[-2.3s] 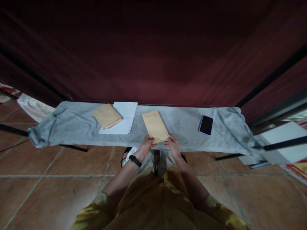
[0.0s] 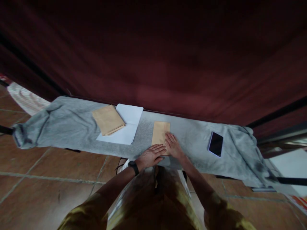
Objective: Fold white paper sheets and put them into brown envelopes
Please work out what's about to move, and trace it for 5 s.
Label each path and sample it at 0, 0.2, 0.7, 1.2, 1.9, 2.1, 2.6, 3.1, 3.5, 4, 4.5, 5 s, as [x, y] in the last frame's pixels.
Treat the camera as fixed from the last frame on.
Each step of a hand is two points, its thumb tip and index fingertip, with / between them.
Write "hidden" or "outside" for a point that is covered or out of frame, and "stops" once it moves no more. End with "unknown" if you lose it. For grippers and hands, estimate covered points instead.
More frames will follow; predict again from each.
left hand: [162, 160]/[167, 152] [162, 158]/[167, 152] [162, 158]/[167, 153] [161, 157]/[165, 153] [160, 155]/[165, 151] [159, 154]/[164, 151] [160, 153]/[165, 149] [172, 138]/[171, 130] [171, 140]/[170, 131] [160, 149]/[161, 140] [163, 170]/[163, 155] [164, 170]/[162, 154]
right hand: [166, 143]/[164, 136] [164, 136]/[162, 129] [164, 150]/[162, 141] [165, 137]/[163, 130] [167, 156]/[164, 152] [169, 153]/[165, 151] [162, 163]/[162, 153] [162, 162]/[161, 153] [162, 162]/[161, 153] [162, 163]/[161, 153] [164, 164]/[164, 154] [166, 163]/[164, 153]

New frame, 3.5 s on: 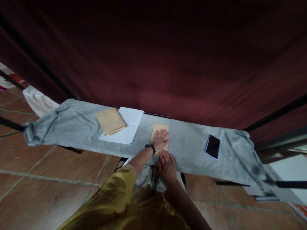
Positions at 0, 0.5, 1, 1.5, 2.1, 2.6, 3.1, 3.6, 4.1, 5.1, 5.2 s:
left hand: [169, 141]/[168, 134] [158, 150]/[159, 141] [160, 170]/[160, 155] [161, 170]/[160, 155] [153, 155]/[152, 148] [157, 150]/[157, 146] [160, 152]/[158, 144] [153, 152]/[156, 146] [169, 137]/[168, 130] [167, 158]/[169, 149] [165, 163]/[168, 153]
right hand: [159, 162]/[159, 153] [159, 163]/[159, 153] [161, 165]/[161, 154] [163, 163]/[162, 154] [160, 162]/[160, 153] [161, 156]/[161, 148] [164, 155]/[163, 156] [165, 161]/[163, 153] [164, 161]/[163, 152] [168, 161]/[164, 154] [168, 160]/[163, 155]

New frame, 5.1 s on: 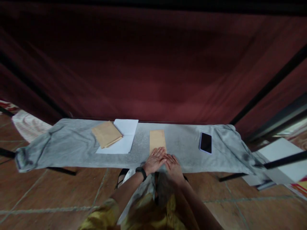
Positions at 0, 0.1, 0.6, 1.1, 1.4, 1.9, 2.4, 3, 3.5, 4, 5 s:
smartphone in purple case: [206, 142] [206, 142] [206, 142] [206, 142] [206, 142] [206, 142] [206, 142] [206, 142] [206, 142] [206, 142] [211, 139]
left hand: [165, 160]/[166, 152] [164, 165]/[166, 155] [163, 169]/[165, 160] [163, 169]/[165, 159] [162, 163]/[164, 157] [164, 144]/[164, 139] [165, 152]/[165, 145] [163, 173]/[162, 159] [163, 173]/[161, 159] [158, 164]/[157, 156] [151, 161]/[155, 156]
right hand: [166, 163]/[162, 157] [167, 162]/[162, 158] [161, 147]/[158, 141] [161, 146]/[160, 139] [165, 163]/[162, 155] [165, 164]/[162, 157] [165, 164]/[162, 158] [167, 167]/[164, 158] [166, 157]/[166, 152] [164, 158]/[166, 152] [209, 146]/[218, 138]

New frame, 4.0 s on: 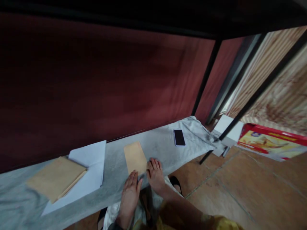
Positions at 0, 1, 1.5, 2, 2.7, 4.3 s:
brown envelope: [136, 159] [136, 159] [136, 159] [135, 158] [155, 150] [172, 139]
left hand: [141, 182]/[139, 173] [133, 182]/[137, 174] [133, 177]/[136, 172] [134, 169]/[132, 170] [158, 165]/[153, 162] unknown
right hand: [146, 172]/[147, 163] [182, 141]/[187, 131] [175, 147]/[175, 139] [145, 172]/[144, 163] [162, 160]/[158, 166] [180, 148]/[178, 149]

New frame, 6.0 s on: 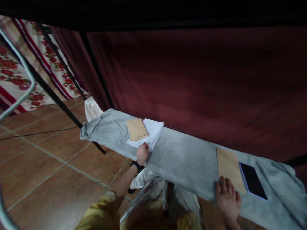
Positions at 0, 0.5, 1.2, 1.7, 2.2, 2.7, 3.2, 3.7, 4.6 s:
white paper sheet: [149, 134] [149, 135] [152, 136] [178, 156] [178, 157] [184, 154] stops
left hand: [147, 148]/[148, 148] [151, 146]/[148, 146] [158, 149]/[160, 149] [190, 175]/[193, 173] [190, 184]/[193, 176] [178, 172]/[177, 162] [180, 161]/[179, 152] [181, 153]/[181, 144] [178, 143]/[177, 137]
right hand: [219, 187]/[222, 176] [218, 187]/[222, 176] [219, 188]/[221, 177] [213, 180]/[213, 174] [195, 168]/[195, 164] [201, 169]/[201, 164] [185, 162]/[186, 156] [189, 152]/[191, 147] [186, 143]/[188, 138]

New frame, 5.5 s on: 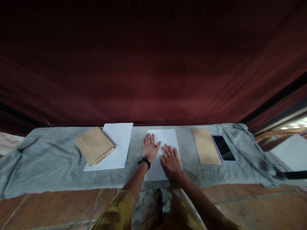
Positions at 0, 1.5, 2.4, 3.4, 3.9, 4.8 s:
left hand: [160, 143]/[153, 135] [164, 161]/[165, 151] [166, 172]/[165, 161] [166, 149]/[160, 141] [150, 154]/[147, 145] [150, 154]/[147, 146]
right hand: [163, 157]/[162, 148] [164, 165]/[163, 156] [169, 166]/[169, 157] [174, 168]/[176, 157] [167, 153]/[167, 145] [176, 169]/[175, 158]

